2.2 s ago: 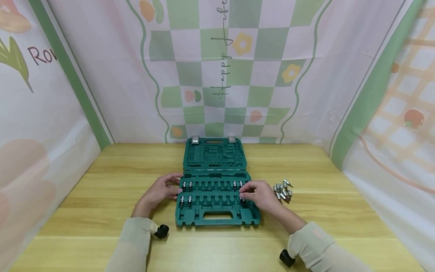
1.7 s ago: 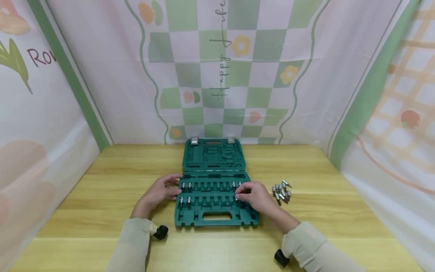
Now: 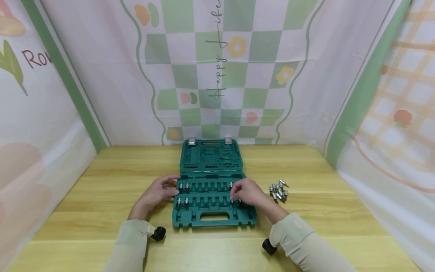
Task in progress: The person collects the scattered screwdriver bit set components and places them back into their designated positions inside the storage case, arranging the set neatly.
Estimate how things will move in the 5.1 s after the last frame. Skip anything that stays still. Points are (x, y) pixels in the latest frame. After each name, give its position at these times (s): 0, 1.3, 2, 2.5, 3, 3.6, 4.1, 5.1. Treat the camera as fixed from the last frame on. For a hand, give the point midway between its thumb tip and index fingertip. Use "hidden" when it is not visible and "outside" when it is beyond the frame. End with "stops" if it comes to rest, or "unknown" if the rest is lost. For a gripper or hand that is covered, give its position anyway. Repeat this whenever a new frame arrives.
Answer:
silver socket bit with dark tip: hidden hidden (266, 202) (265, 202) (265, 201) (264, 200) (262, 195) (252, 183)
right hand: (241, 197) (252, 186) (266, 190) (272, 197) (271, 198) (270, 197) (270, 193) (260, 180)

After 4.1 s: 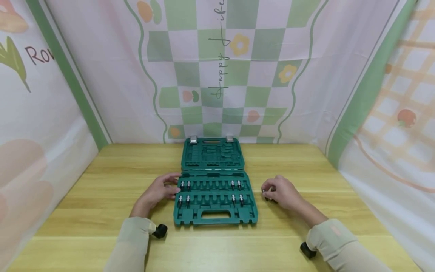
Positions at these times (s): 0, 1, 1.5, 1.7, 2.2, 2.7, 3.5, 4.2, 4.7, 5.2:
silver socket bit with dark tip: (264, 194) (253, 182) (247, 182) (245, 182) (238, 181) (233, 181) (226, 183) stops
right hand: (272, 192) (262, 179) (256, 180) (253, 179) (246, 178) (240, 178) (235, 180) stops

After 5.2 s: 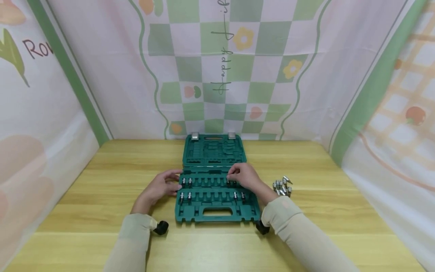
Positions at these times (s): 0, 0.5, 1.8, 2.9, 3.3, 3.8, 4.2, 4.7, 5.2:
silver socket bit with dark tip: (271, 199) (271, 199) (271, 199) (272, 198) (270, 197) (267, 193) (262, 187) (255, 184) (248, 184)
right hand: (237, 176) (247, 177) (269, 188) (277, 196) (277, 195) (274, 190) (270, 184) (263, 182) (256, 181)

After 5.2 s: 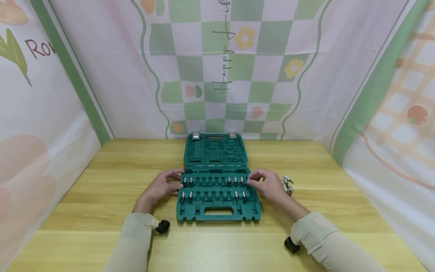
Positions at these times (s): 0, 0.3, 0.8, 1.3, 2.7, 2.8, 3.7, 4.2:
silver socket bit with dark tip: (249, 184) (245, 185) (240, 187) (235, 189) (229, 193) stops
right hand: (257, 180) (254, 180) (249, 183) (243, 186) (237, 191) stops

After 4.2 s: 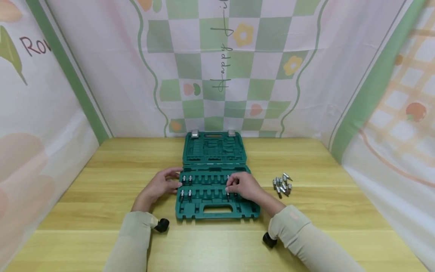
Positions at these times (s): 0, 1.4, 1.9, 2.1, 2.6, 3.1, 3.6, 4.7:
right hand: (236, 188) (257, 169) (267, 168) (271, 169) (278, 174) (282, 180) (282, 182) (279, 177)

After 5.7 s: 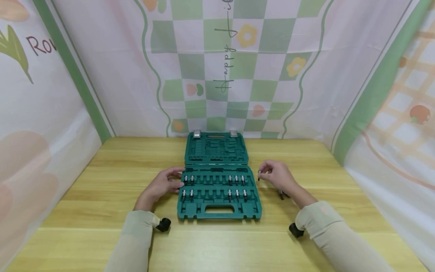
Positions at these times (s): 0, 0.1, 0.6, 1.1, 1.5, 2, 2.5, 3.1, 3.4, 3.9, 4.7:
silver socket bit with dark tip: (259, 175) (258, 175) (253, 174) (248, 173) (242, 174) (236, 174) (231, 175) (225, 177) stops
right hand: (268, 173) (267, 173) (262, 172) (256, 173) (250, 173) (245, 173) (239, 175) (233, 176) stops

